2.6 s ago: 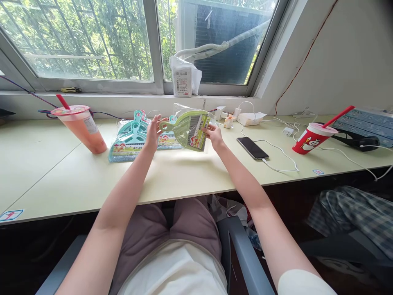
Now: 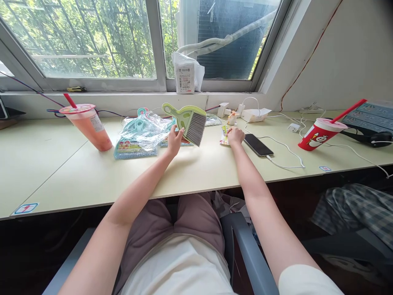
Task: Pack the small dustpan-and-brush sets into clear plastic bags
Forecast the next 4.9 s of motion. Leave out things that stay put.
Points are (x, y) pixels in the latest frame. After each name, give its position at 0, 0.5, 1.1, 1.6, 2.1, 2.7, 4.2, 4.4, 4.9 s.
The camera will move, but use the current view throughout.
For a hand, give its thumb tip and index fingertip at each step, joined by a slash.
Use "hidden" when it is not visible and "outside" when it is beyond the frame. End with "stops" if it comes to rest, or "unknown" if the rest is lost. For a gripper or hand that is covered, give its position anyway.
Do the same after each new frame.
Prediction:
green dustpan: (188, 121) (192, 123) (193, 138) (185, 137) (186, 140) (186, 141) (182, 128) (191, 138) (196, 140)
green brush with grey bristles: (193, 125) (195, 127) (198, 137) (219, 138) (216, 145) (216, 145) (207, 130) (198, 136) (197, 141)
left hand: (186, 127)/(183, 126) (187, 129)/(186, 128) (190, 129)/(192, 132) (172, 127)/(170, 134) (172, 133)/(173, 131) (175, 134)/(175, 132) (169, 120)/(171, 121) (183, 126)/(186, 125) (191, 133)/(194, 128)
right hand: (226, 134)/(228, 133) (230, 126)/(229, 125) (194, 127)/(199, 130) (218, 129)/(221, 129) (219, 136)/(219, 136) (219, 136)/(217, 136) (211, 118)/(210, 116) (203, 121)/(204, 120) (196, 127)/(198, 123)

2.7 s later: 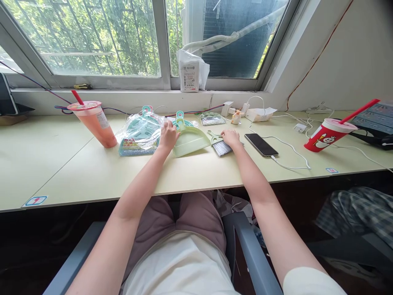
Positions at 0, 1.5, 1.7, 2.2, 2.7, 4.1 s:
green dustpan: (190, 139) (187, 126) (195, 137) (200, 139) (203, 142) (224, 141)
green brush with grey bristles: (220, 144) (211, 128) (202, 134) (201, 139) (203, 144) (225, 143)
left hand: (179, 132)/(178, 130) (173, 117)/(175, 119) (187, 124)/(190, 123) (196, 131)/(198, 126) (196, 131)/(200, 132) (180, 136)/(181, 138)
right hand: (223, 135)/(221, 135) (216, 116)/(214, 114) (208, 119)/(209, 118) (200, 125)/(203, 121) (201, 131)/(207, 134) (195, 141)/(193, 140)

